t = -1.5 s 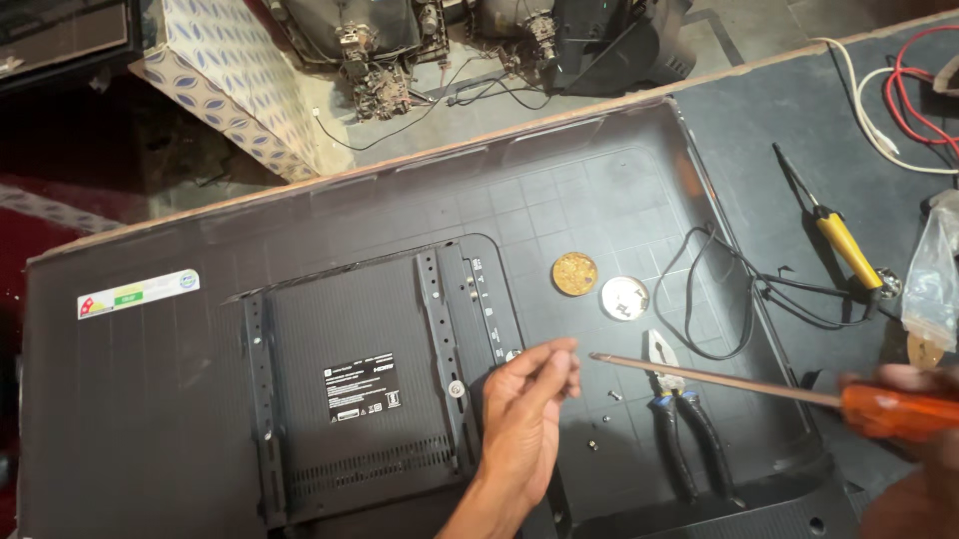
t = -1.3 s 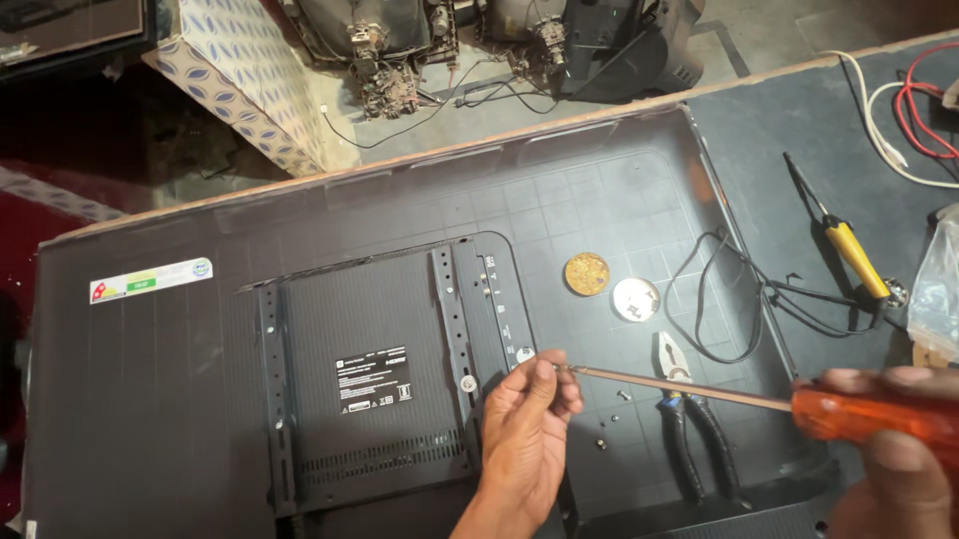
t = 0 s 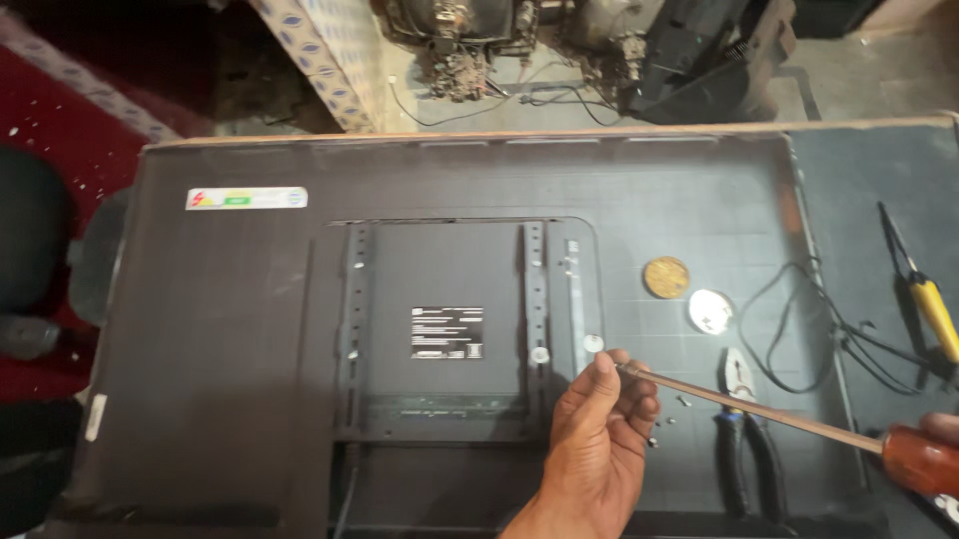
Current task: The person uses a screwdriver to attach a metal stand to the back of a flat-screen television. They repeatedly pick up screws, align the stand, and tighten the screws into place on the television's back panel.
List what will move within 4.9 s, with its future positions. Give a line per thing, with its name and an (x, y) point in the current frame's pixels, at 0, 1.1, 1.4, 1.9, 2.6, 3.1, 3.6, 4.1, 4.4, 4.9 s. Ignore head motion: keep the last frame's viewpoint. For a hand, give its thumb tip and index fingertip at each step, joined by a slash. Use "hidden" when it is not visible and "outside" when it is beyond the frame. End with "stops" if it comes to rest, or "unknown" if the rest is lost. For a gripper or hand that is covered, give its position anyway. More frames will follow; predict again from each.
orange-handled screwdriver: (893, 451) (289, 341) (247, 335) (215, 344) (195, 333) (200, 336) (199, 334) (184, 332) (178, 323) (195, 332)
small dark screw: (617, 365) (214, 343) (189, 345) (173, 348) hidden hidden hidden hidden hidden hidden
left hand: (601, 361)/(621, 362) (353, 400)/(291, 347) (356, 403)/(294, 348) (360, 406)/(293, 351) (346, 397)/(308, 319) (355, 398)/(308, 318) (352, 396)/(305, 320) (351, 397)/(306, 324) (351, 397)/(308, 327) (344, 395)/(296, 324)
right hand: (903, 454)/(926, 420) (301, 333)/(310, 254) (277, 329)/(236, 276) (251, 352)/(189, 291) (216, 325)/(183, 255) (216, 324)/(173, 265) (219, 330)/(168, 262) (205, 331)/(151, 255) (203, 336)/(149, 259) (213, 345)/(163, 285)

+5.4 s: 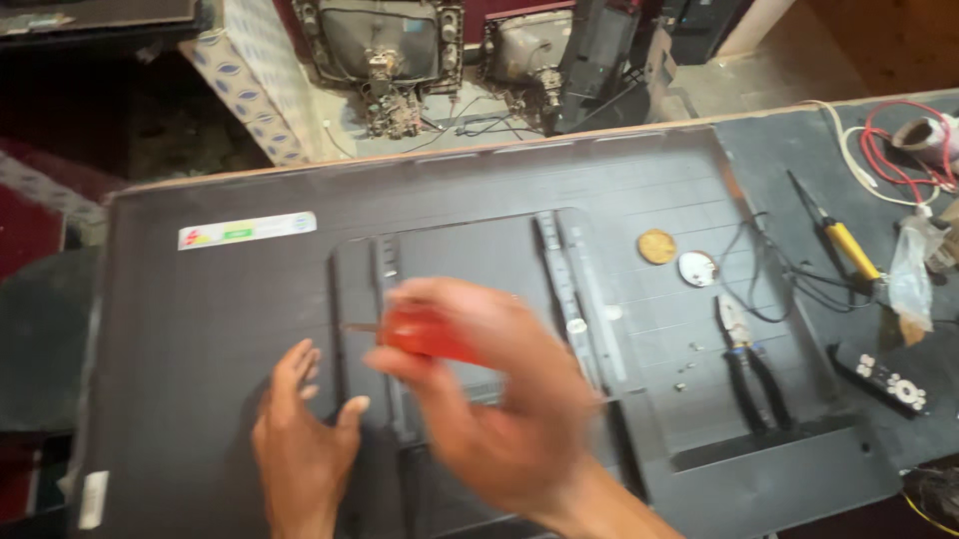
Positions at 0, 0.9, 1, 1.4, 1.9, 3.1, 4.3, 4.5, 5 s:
orange-handled screwdriver: (417, 329) outside outside outside outside (823, 461) (806, 517) (757, 494) (670, 487)
small dark screw: hidden hidden hidden hidden hidden (591, 413) (594, 472) (560, 474) (451, 526)
left hand: (362, 391)/(306, 333) (683, 288)/(707, 271) (684, 289)/(710, 272) (677, 277)/(698, 256) (675, 273)/(689, 260) (575, 425)/(580, 408) (580, 471)/(585, 462) (546, 478)/(550, 467) outside/(445, 484)
right hand: (397, 348)/(451, 282) outside outside outside outside (885, 482)/(908, 462) (840, 516)/(869, 476) (792, 501)/(815, 449) (711, 492)/(725, 425)

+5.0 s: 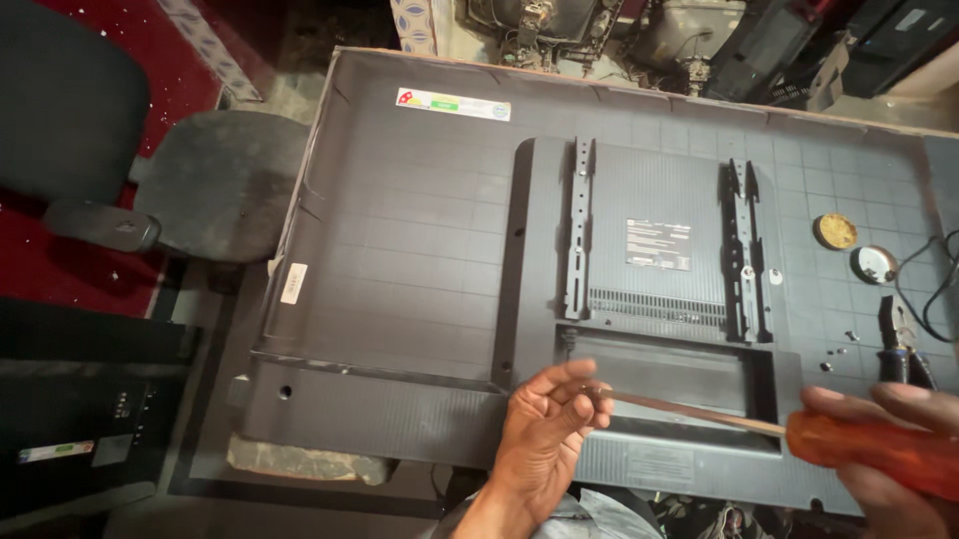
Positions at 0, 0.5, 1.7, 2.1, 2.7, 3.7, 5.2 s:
orange-handled screwdriver: (806, 436) (672, 395) (538, 375) (530, 364) (536, 363) (527, 358) (524, 365)
small dark screw: (602, 392) (498, 369) hidden hidden hidden hidden hidden
left hand: (590, 397)/(596, 362) (502, 404)/(459, 324) (505, 408)/(463, 330) (502, 407)/(458, 326) (499, 409)/(455, 327) (498, 410)/(454, 329) (497, 410)/(444, 327)
right hand: (857, 448)/(893, 393) (661, 389)/(721, 332) (525, 391)/(587, 331) (530, 381)/(572, 317) (534, 380)/(575, 308) (520, 383)/(563, 309) (505, 386)/(545, 313)

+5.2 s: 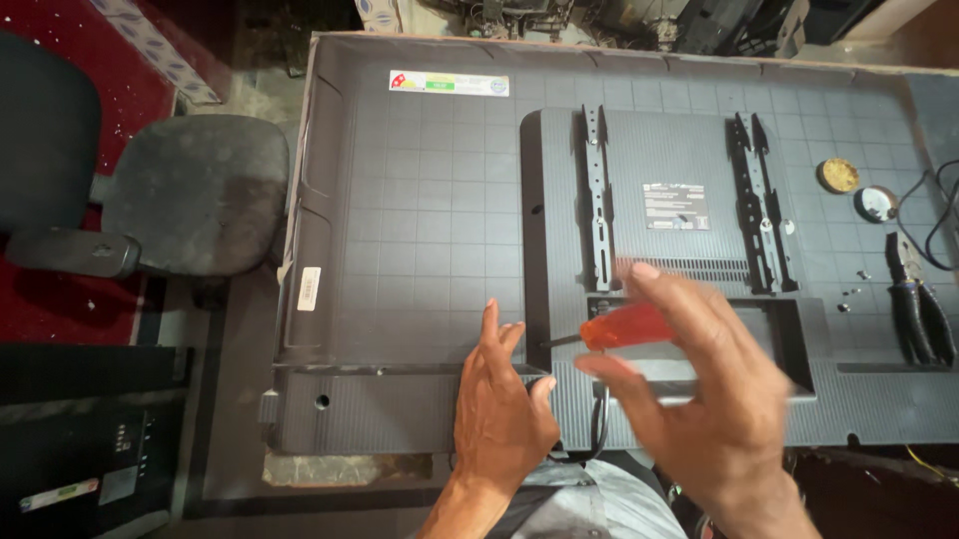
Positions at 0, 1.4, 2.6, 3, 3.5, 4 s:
orange-handled screwdriver: (611, 329) (600, 337) (615, 331) (792, 346) (857, 411) outside
left hand: (547, 383)/(486, 307) (548, 384)/(487, 304) (542, 379)/(484, 302) (517, 307)/(517, 284) (618, 256)/(589, 259) (636, 240)/(594, 229)
right hand: (585, 354)/(637, 273) (581, 366)/(629, 297) (595, 338)/(658, 270) (811, 374)/(886, 332) (885, 421)/(949, 419) outside

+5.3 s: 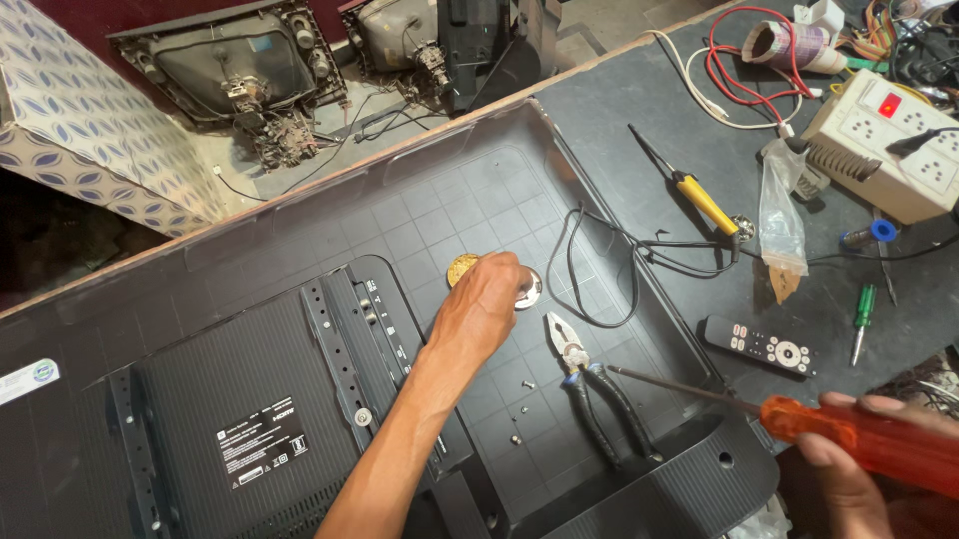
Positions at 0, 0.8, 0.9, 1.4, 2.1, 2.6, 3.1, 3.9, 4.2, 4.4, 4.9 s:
orange-handled screwdriver: (787, 419) (780, 425) (780, 426) (765, 437) outside outside outside outside outside outside outside
small dark screw: hidden hidden hidden hidden (428, 523) outside (522, 516) (530, 495) (528, 497) (527, 497) (516, 512)
left hand: (511, 296)/(527, 285) (503, 289)/(525, 263) (504, 288)/(524, 262) (365, 391)/(336, 375) (411, 524)/(404, 516) outside outside/(449, 502) outside/(384, 514) stops
right hand: (807, 431)/(861, 425) (803, 429)/(857, 418) (811, 433)/(864, 425) (850, 488)/(833, 447) outside outside outside outside/(715, 517) (803, 521)/(707, 513) (808, 516)/(704, 512) (807, 501)/(679, 505)

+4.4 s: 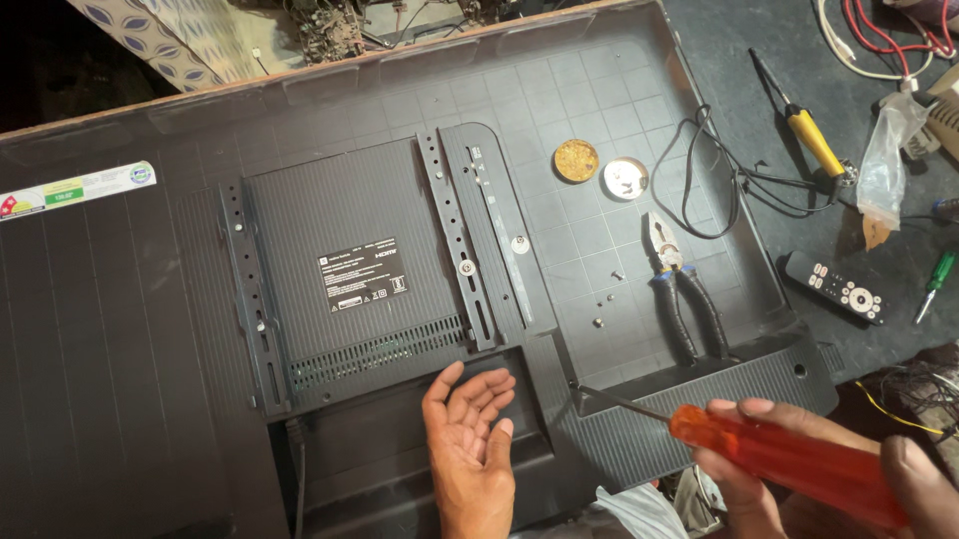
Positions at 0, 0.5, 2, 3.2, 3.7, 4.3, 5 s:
left hand: (507, 424)/(461, 364) (505, 423)/(464, 362) (478, 427)/(437, 379) stops
right hand: (874, 423)/(758, 418) (895, 397)/(750, 398) (870, 426)/(756, 408) (867, 429)/(750, 409) (876, 419)/(753, 408) stops

